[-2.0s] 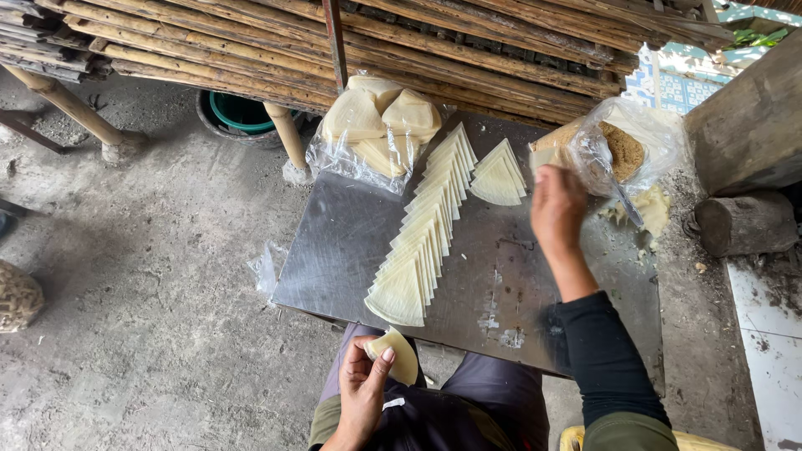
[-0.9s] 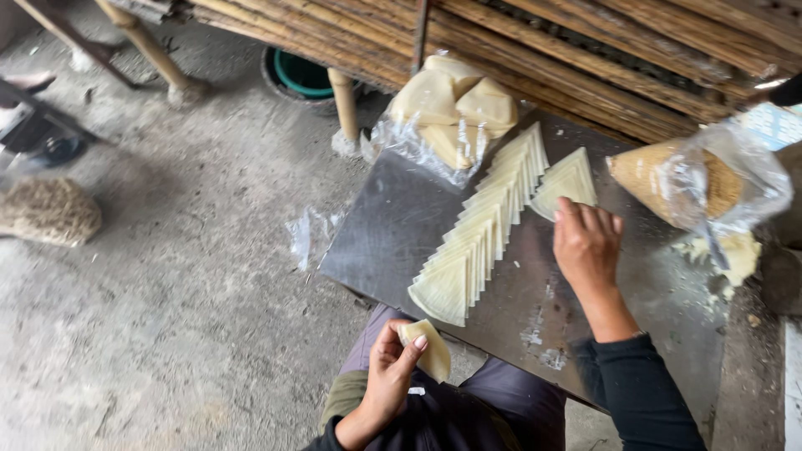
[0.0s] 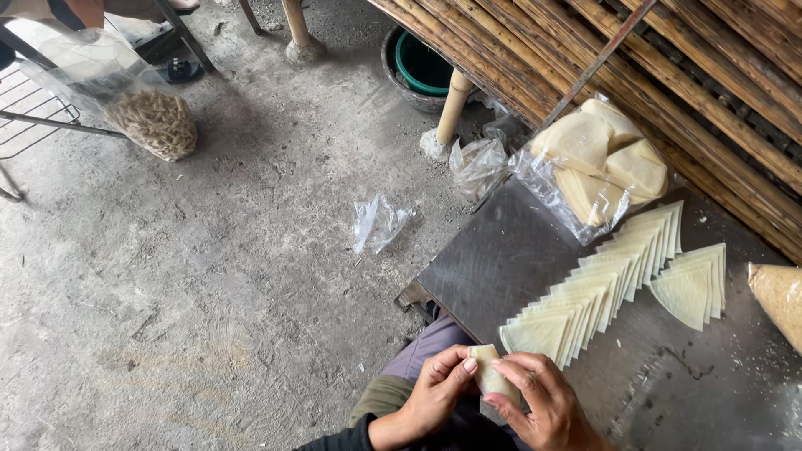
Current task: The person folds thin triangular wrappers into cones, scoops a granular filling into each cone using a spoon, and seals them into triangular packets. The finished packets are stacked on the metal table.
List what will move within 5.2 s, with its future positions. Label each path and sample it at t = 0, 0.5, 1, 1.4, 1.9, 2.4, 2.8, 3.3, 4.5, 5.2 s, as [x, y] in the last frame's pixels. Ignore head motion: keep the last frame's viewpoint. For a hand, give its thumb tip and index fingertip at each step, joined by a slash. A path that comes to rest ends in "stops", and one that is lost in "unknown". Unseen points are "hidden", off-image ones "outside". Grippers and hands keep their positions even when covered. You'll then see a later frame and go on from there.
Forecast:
small stack of triangular wrappers: [494, 375] [481, 367] [467, 375] [468, 382] [470, 374] [468, 376] [493, 392] [507, 392] [506, 389] [585, 394]
thin triangular wrapper: hidden hidden hidden hidden [514, 357] [690, 296] [680, 288] [686, 285] [685, 288] [689, 312]
left hand: [470, 363]/[485, 362] [473, 366]/[471, 358] [467, 369]/[465, 361] [475, 381]/[470, 372] [468, 364]/[466, 362] [458, 362]/[461, 360] [488, 382]/[488, 379] [500, 383]/[500, 379] [501, 381]/[500, 378] [550, 381]/[571, 385]
right hand: [488, 397]/[501, 361] [475, 394]/[490, 357] [484, 376]/[482, 363] [493, 380]/[490, 372] [540, 359]/[530, 346] [717, 307]/[719, 297] [674, 313]/[675, 298] [656, 312]/[661, 296] [648, 311]/[649, 299] [596, 428]/[615, 404]

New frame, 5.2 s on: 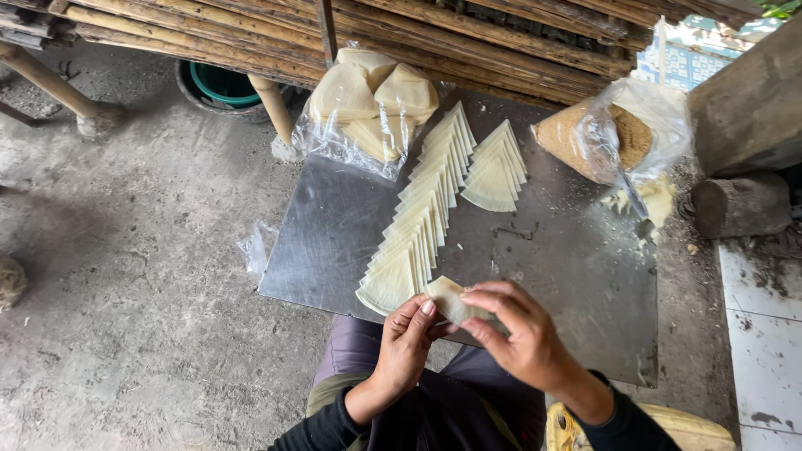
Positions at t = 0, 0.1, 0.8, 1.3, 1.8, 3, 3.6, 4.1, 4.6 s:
small stack of triangular wrappers: [452, 301] [458, 299] [457, 322] [460, 340] [453, 336] [451, 309] [447, 315] [398, 286] [392, 286]
thin triangular wrapper: hidden hidden hidden [471, 317] [487, 179] [487, 189] [487, 197] [487, 197] hidden
thin triangular wrapper: hidden hidden hidden hidden hidden hidden [459, 288] [505, 220] [484, 197]
left hand: [426, 306]/[445, 298] [434, 311]/[454, 300] [465, 335]/[454, 320] [454, 334]/[450, 328] [443, 328]/[444, 322] [434, 309]/[441, 297] [439, 314]/[457, 299] [390, 287]/[388, 277] [374, 273]/[366, 257]
right hand: [467, 323]/[470, 295] [462, 337]/[470, 303] [477, 334]/[468, 329] [479, 316]/[476, 312] [502, 183]/[502, 177] [477, 221]/[485, 200] [468, 314]/[475, 293] [524, 225]/[523, 220] [483, 224]/[483, 217]

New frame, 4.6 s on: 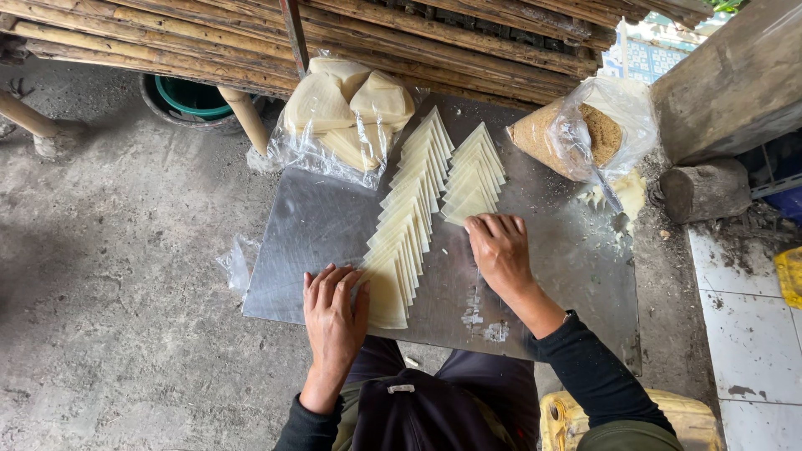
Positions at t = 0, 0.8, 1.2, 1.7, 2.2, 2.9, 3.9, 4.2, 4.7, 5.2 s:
left hand: [364, 286]/[355, 270] [365, 289]/[356, 271] [361, 289]/[355, 271] [358, 301]/[341, 279] [361, 304]/[348, 283] [342, 262]/[330, 249] [343, 264]/[331, 254] [343, 263]/[330, 253] stops
right hand: [469, 229]/[469, 222] [468, 220]/[465, 212] [456, 227]/[462, 213] [415, 304]/[417, 288] [435, 309]/[438, 291] [626, 227]/[616, 194] [622, 233]/[603, 203] [614, 226]/[597, 201] [612, 227]/[602, 213] [614, 220]/[591, 212]

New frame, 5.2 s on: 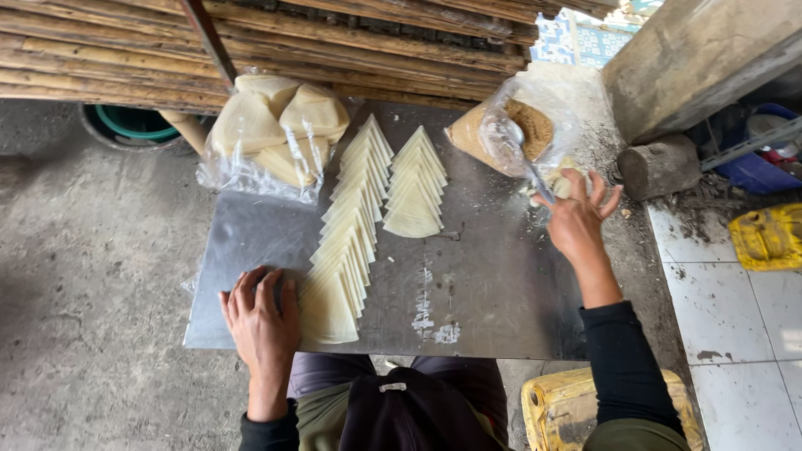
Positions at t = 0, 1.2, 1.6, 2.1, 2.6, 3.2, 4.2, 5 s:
left hand: [288, 282]/[276, 271] [322, 274]/[321, 239] [321, 272]/[326, 239] [319, 273]/[324, 240] [322, 269]/[322, 240] [314, 274]/[326, 241] [335, 237]/[337, 210] [334, 237]/[334, 212]
right hand: [559, 212]/[537, 207] [354, 303]/[348, 272] [383, 292]/[354, 256] [378, 289]/[341, 268] [372, 288]/[341, 273] [385, 258]/[344, 239] [386, 244]/[358, 233] [365, 257]/[352, 229]

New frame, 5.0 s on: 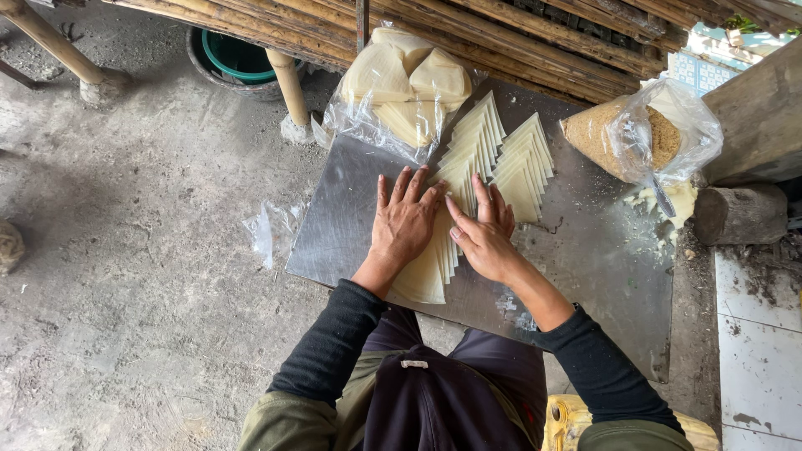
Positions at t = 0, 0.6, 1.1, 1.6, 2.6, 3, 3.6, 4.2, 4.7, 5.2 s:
left hand: [435, 205]/[438, 181] [435, 204]/[440, 181] [436, 204]/[440, 181] [435, 204]/[440, 180] [447, 182]/[446, 163] [445, 179]/[445, 159] [442, 181]/[457, 156] stops
right hand: [453, 232]/[446, 202] [471, 221]/[458, 200] [466, 230]/[457, 206] [467, 211]/[460, 185] [478, 194]/[477, 178] [472, 203]/[469, 185] [476, 179]/[468, 156] [476, 168]/[471, 145] [478, 172]/[481, 140] [481, 174]/[473, 154]

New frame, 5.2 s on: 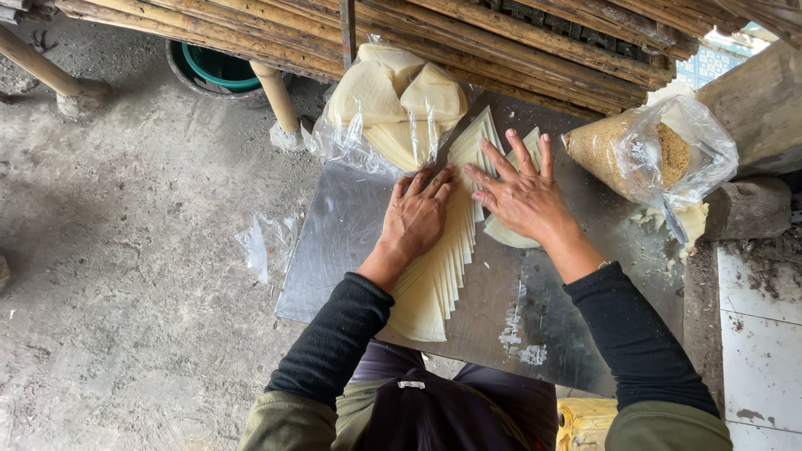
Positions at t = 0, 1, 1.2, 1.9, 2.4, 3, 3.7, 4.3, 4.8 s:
right hand: [477, 195]/[467, 173] [489, 180]/[494, 144] [540, 277]/[538, 243] [660, 243]/[656, 236] [658, 270]/[632, 261] [504, 185]/[470, 161] [513, 174]/[472, 157] [512, 134]/[481, 120] [524, 138]/[483, 119]

